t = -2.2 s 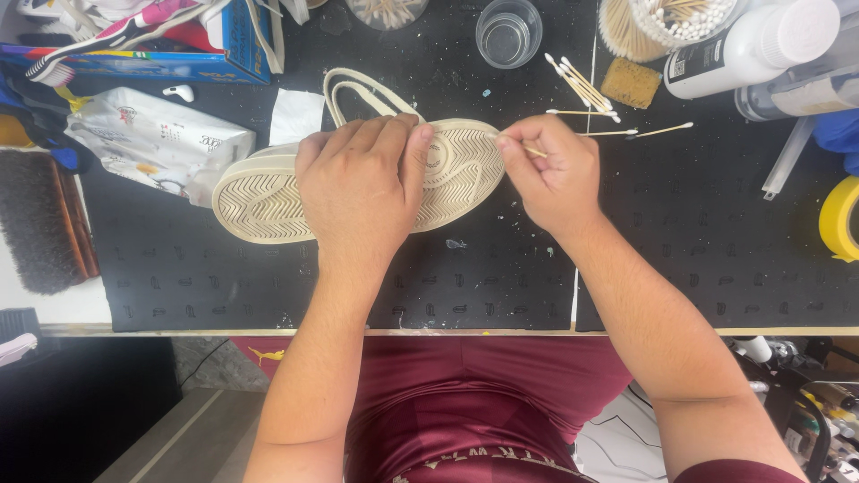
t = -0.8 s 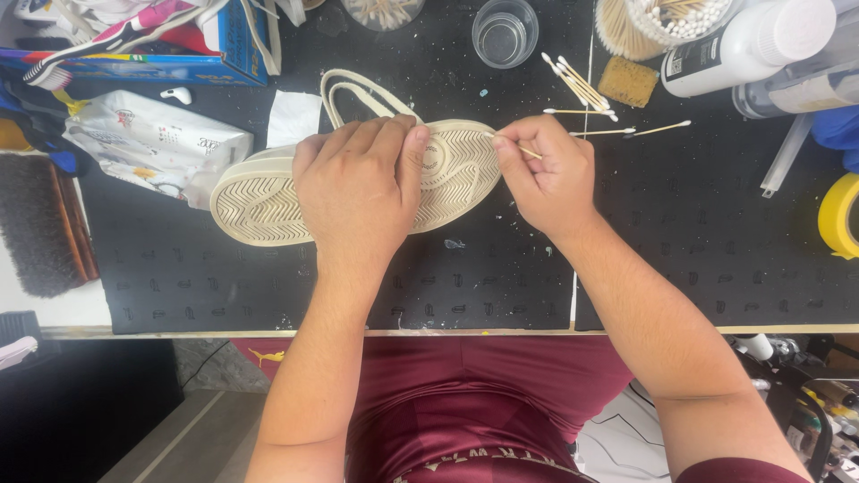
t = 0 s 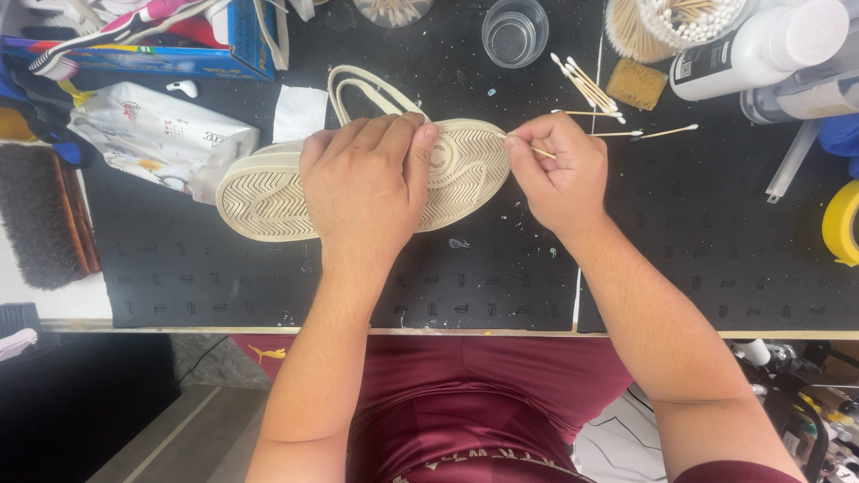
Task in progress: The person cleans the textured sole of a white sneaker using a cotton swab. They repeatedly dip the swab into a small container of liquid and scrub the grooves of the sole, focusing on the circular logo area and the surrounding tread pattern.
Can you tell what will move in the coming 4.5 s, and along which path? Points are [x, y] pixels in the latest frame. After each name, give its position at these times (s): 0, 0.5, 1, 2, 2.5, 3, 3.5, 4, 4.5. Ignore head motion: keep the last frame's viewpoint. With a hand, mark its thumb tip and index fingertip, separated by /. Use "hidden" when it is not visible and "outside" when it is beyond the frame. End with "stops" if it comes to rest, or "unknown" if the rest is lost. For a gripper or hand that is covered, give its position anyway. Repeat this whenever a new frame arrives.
white sneaker: [362, 180] [364, 180] [365, 179] [366, 179] [368, 181] [367, 176] [371, 174] [371, 171] [388, 155]
wooden cotton swab: [529, 146] [529, 147] [524, 144] [525, 144] [538, 114] hidden hidden hidden hidden
wooden cotton swab: [609, 134] [609, 134] [609, 134] [609, 134] [609, 134] [614, 131] [618, 128] [622, 147] [631, 146]
left hand: [430, 123]/[417, 126] [431, 123]/[420, 127] [431, 122]/[420, 125] [434, 122]/[420, 123] [435, 124]/[418, 122] [441, 123]/[419, 118] [443, 118]/[426, 114] [475, 173]/[430, 95] [433, 227]/[480, 120]
right hand: [511, 140]/[519, 144] [509, 141]/[515, 143] [511, 140]/[516, 143] [510, 140]/[515, 142] [524, 102]/[528, 101] unknown

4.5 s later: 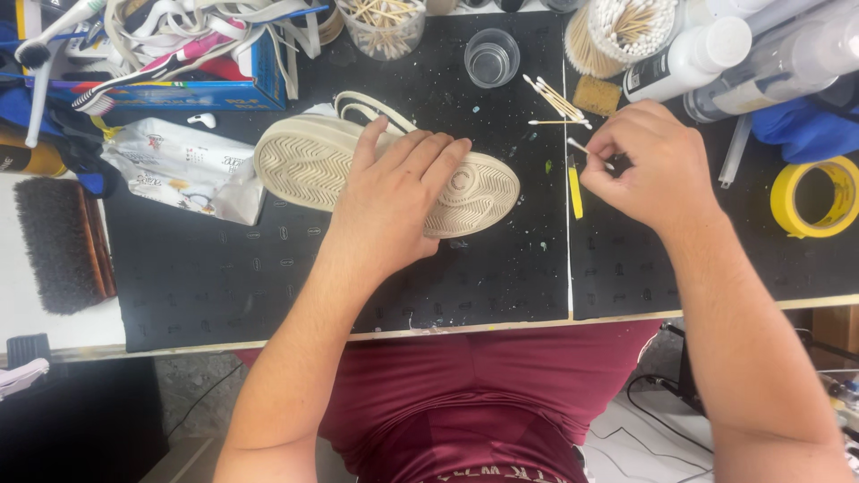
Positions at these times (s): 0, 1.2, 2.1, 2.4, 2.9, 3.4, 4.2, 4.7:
white sneaker: [387, 174] [383, 148] stops
wooden cotton swab: [596, 157] [509, 55] [515, 155] [514, 157] [511, 147] [511, 157] [504, 152] [505, 151]
left hand: [429, 239]/[464, 140] [443, 230]/[450, 152] [450, 164]/[444, 136] stops
right hand: [598, 156]/[603, 154] [501, 64]/[509, 61] [513, 163]/[517, 145] [507, 160]/[507, 153] [498, 155]/[500, 146] [499, 163]/[497, 152] [491, 160]/[493, 151] [494, 158]/[497, 150]

